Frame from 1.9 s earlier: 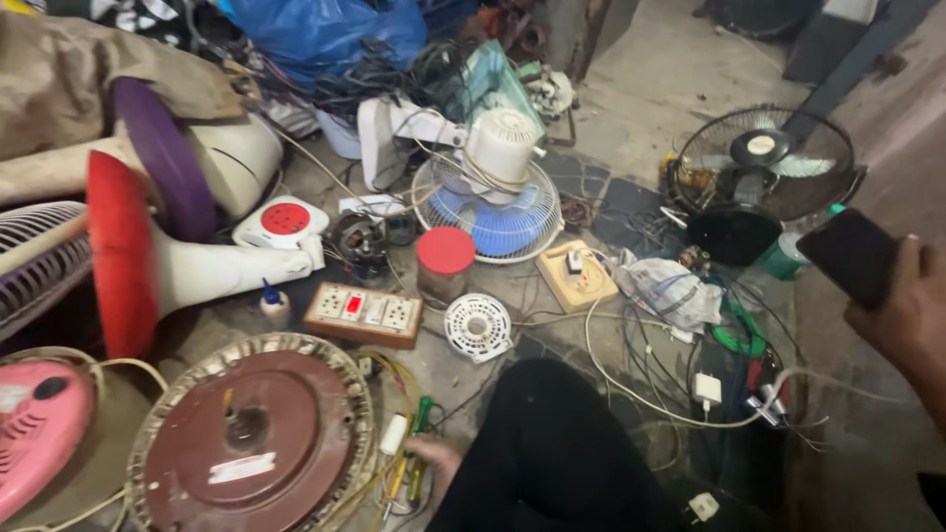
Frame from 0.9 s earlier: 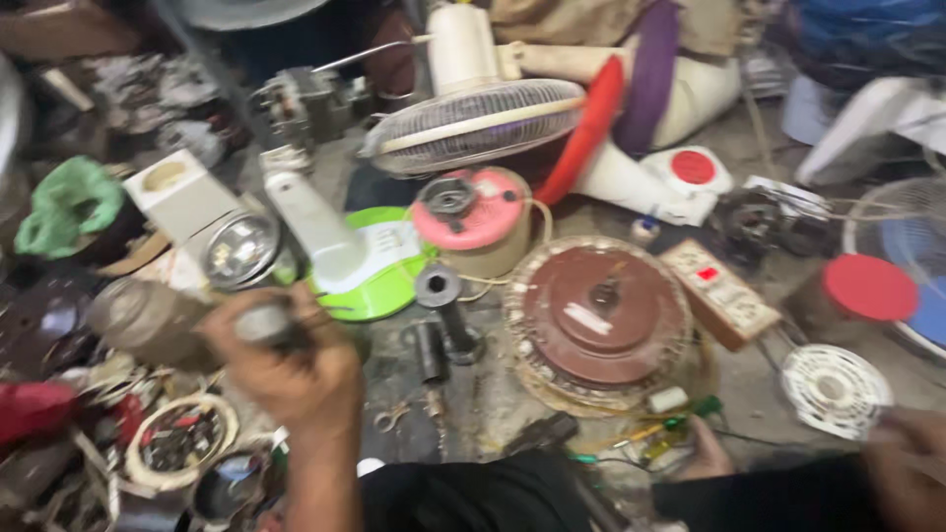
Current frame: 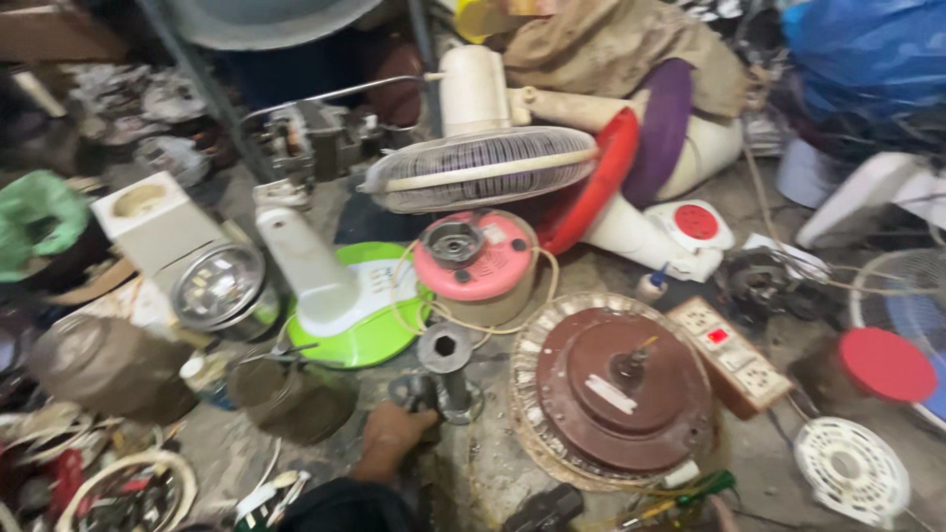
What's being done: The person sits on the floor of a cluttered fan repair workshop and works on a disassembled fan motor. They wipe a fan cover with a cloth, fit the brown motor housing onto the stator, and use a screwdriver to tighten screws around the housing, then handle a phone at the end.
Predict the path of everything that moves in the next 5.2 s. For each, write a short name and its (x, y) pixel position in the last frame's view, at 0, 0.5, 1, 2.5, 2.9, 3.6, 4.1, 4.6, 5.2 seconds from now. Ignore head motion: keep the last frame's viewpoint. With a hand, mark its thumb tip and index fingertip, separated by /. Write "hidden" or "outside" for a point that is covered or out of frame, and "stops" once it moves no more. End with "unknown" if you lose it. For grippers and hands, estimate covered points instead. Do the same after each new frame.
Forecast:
short steel punch: (402, 393) (491, 375) (683, 337) (689, 348) (639, 298) (632, 314) (630, 315) (672, 344) (667, 343)
dark metal pipe piece: (426, 392) (541, 520) (855, 494) outside outside (804, 290) (754, 312) outside (806, 360)
left hand: (434, 416)/(408, 421) (520, 528)/(503, 484) (697, 360)/(691, 323) (688, 377)/(690, 332) (651, 335)/(635, 287) (643, 343)/(634, 308) (640, 343)/(629, 305) (675, 375)/(670, 336) (665, 371)/(663, 333)
right hand: (645, 512)/(651, 490) (602, 505)/(597, 500) (824, 523)/(833, 493) (849, 391)/(893, 331) (922, 353)/(920, 359) (811, 354)/(825, 304) (753, 369)/(767, 304) outside (809, 374)/(837, 312)

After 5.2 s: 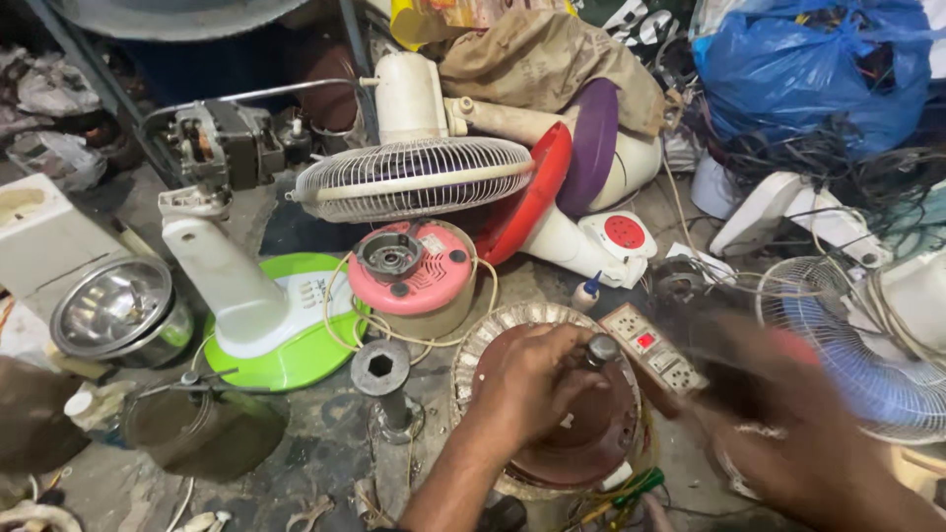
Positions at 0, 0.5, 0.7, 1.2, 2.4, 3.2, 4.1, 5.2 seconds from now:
short steel punch: (599, 352) (545, 311) (565, 314) (571, 318) hidden hidden outside outside
dark metal pipe piece: (720, 362) (782, 317) (810, 272) (872, 220) outside hidden hidden hidden
brown round motor housing: (556, 403) (556, 403) (556, 403) (556, 403) (556, 403) (574, 425) (601, 443) (624, 466)
left hand: (598, 379)/(595, 342) (563, 332)/(547, 298) (573, 343)/(563, 310) (576, 346)/(561, 313) (386, 471)/(366, 431) (535, 371)/(520, 360) (567, 390)/(509, 396) (603, 391)/(567, 398)
right hand: (723, 375)/(744, 316) (757, 370)/(780, 316) (777, 338)/(806, 283) (792, 300)/(827, 247) (581, 531)/(590, 514) (613, 508)/(592, 405) (686, 459)/(600, 422) (715, 451)/(617, 425)

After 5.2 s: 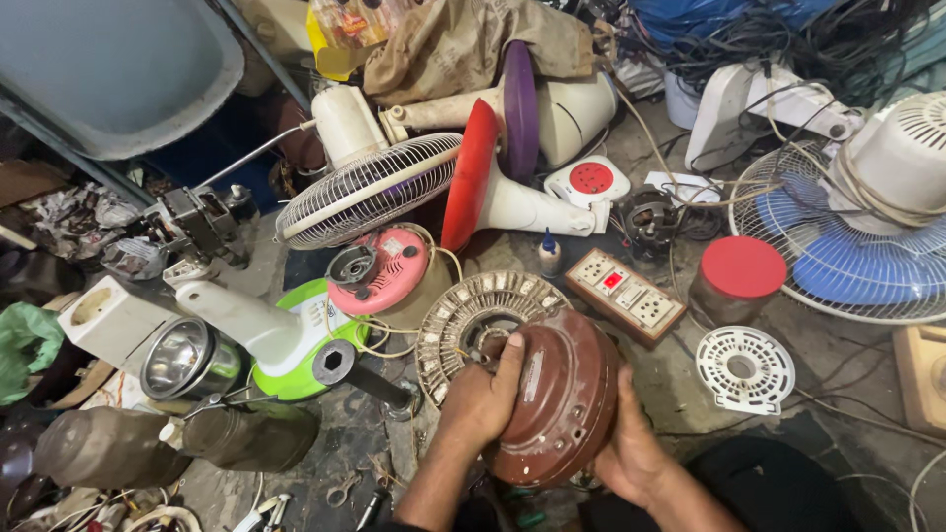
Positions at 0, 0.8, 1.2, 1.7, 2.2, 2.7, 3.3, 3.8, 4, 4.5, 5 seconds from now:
brown round motor housing: (550, 399) (555, 394) (540, 398) (514, 381) (461, 360) (451, 346) (455, 349) (456, 347) (461, 346) (469, 348) (488, 357)
yellow-handled screwdriver: hidden hidden hidden hidden hidden hidden (609, 406) (532, 354) (527, 349) (571, 352) (587, 381)
left hand: (514, 338)/(508, 350) (524, 333)/(517, 336) (501, 352)/(511, 327) (473, 343)/(474, 332) (434, 316)/(430, 318) (423, 305)/(428, 315) (429, 306)/(435, 315) (431, 304)/(436, 314) (434, 304)/(434, 313) (449, 306)/(431, 316) (482, 317)/(453, 325)
right hand: (632, 369)/(562, 364) (638, 382)/(566, 369) (597, 433)/(561, 351) (626, 349)/(609, 335) (593, 498)/(597, 497) (594, 487)/(594, 486) (651, 405)/(634, 400) (553, 366)/(554, 347) (550, 365)/(544, 334) (589, 367)/(582, 343) (595, 390)/(591, 367)

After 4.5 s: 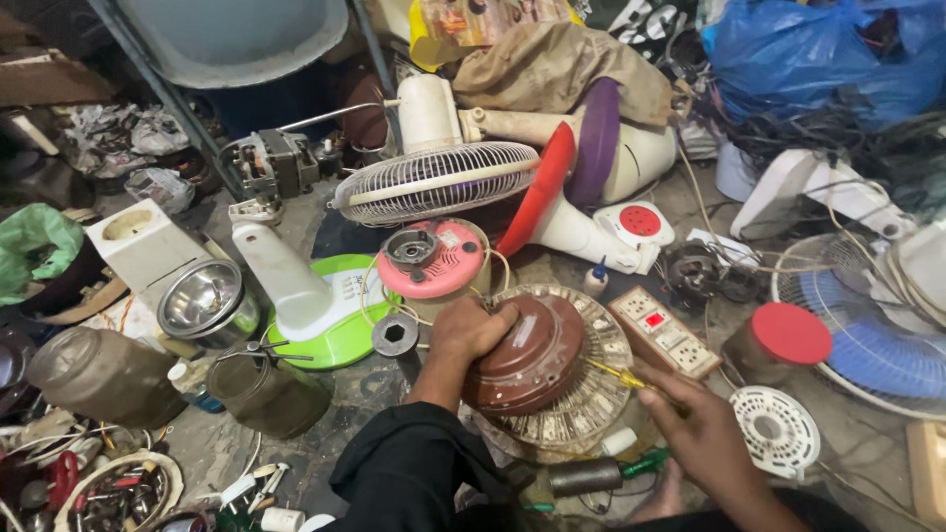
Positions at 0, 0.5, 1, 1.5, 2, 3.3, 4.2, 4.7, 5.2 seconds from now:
brown round motor housing: (525, 355) (542, 368) (540, 360) (541, 364) (558, 374) (535, 362) (547, 368) stops
yellow-handled screwdriver: (627, 380) (642, 410) (654, 432) hidden hidden (604, 460) (633, 390) (637, 363) (612, 367)
left hand: (516, 309)/(486, 316) (547, 327)/(508, 329) (546, 323)/(507, 328) (529, 325)/(500, 331) (526, 340)/(509, 343) (496, 331)/(488, 318) (509, 342)/(498, 323) (511, 344)/(501, 323) (498, 348)/(492, 327)
right hand: (645, 397)/(638, 373) (652, 420)/(647, 397) (644, 432)/(649, 406) (612, 368)/(565, 356) (626, 356)/(579, 349) (614, 455)/(591, 442) (642, 399)/(627, 388) (639, 373)/(636, 353) (627, 369)/(609, 364)

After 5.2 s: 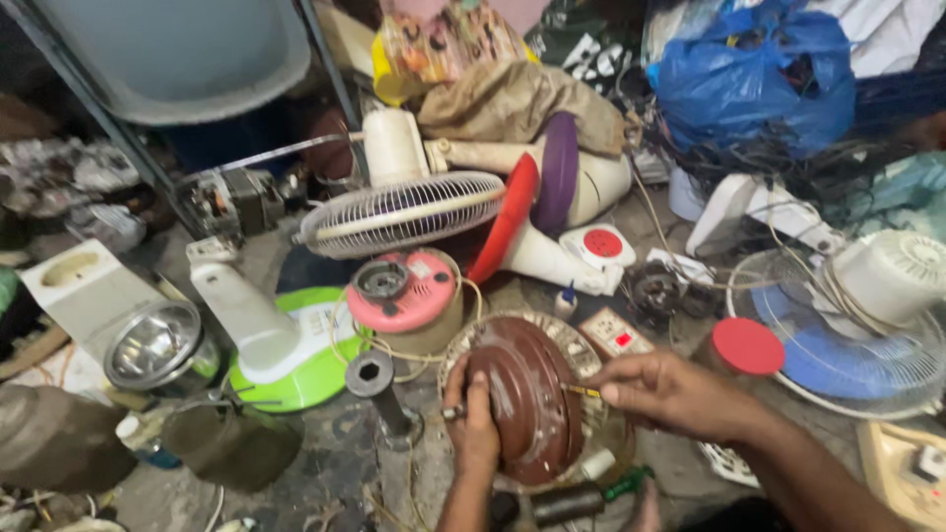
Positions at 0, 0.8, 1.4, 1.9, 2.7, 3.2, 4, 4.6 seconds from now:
brown round motor housing: (525, 399) (552, 416) (527, 428) (559, 447) (584, 483) (551, 466) (525, 407) (516, 409)
yellow-handled screwdriver: (588, 392) (648, 424) (696, 451) (668, 360) (650, 407) (636, 329) (614, 407) (629, 421)
left hand: (475, 378)/(468, 357) (488, 396)/(498, 369) (487, 416)/(466, 369) (515, 443)/(502, 413) (554, 470)/(537, 451) (510, 451)/(503, 396) (476, 379)/(479, 339) (479, 387)/(465, 346)
right hand: (603, 393)/(586, 388) (608, 483)/(592, 395) (681, 428)/(668, 393) (692, 388)/(663, 337) (681, 412)/(665, 379) (620, 360)/(621, 344) (632, 433)/(627, 402) (664, 448)/(643, 426)

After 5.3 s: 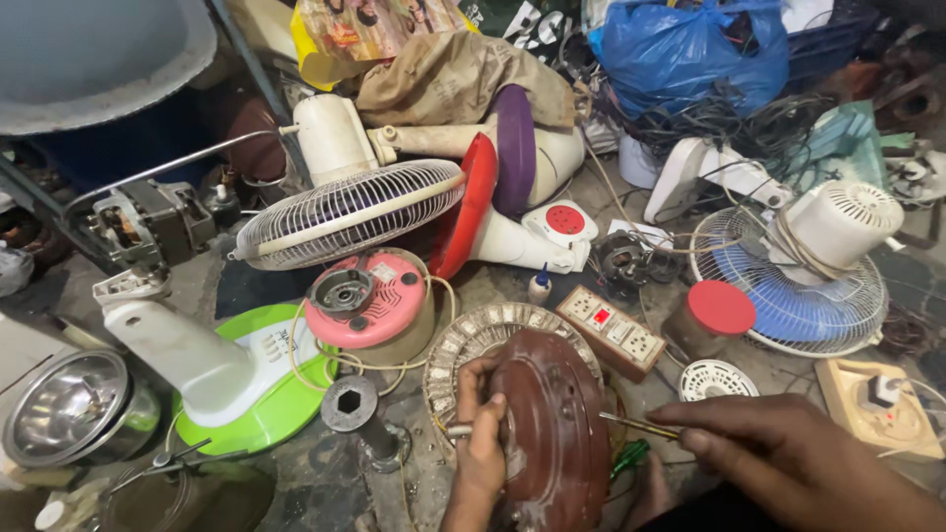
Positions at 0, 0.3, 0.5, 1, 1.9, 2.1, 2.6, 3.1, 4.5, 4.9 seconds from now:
brown round motor housing: (547, 432) (544, 436) (538, 440) (537, 441) (557, 423) (551, 419) (488, 392) (469, 383) (491, 388) (483, 383)
yellow-handled screwdriver: (650, 429) (628, 428) (639, 432) (641, 434) hidden hidden (599, 413) (584, 450) (601, 457) (587, 441)
left hand: (498, 405)/(499, 364) (498, 407)/(490, 365) (495, 403)/(485, 366) (501, 409)/(487, 372) (501, 385)/(506, 363) (495, 386)/(500, 367) (438, 388)/(480, 363) (429, 383)/(476, 356) (445, 390)/(487, 362) (440, 393)/(482, 362)
right hand: (700, 451)/(664, 426) (703, 476)/(658, 443) (667, 437)/(641, 429) (654, 431)/(631, 426) (595, 416)/(572, 333) (581, 384)/(550, 324) (606, 432)/(590, 391) (599, 480)/(586, 439) (617, 487)/(597, 448) (618, 479)/(595, 434)

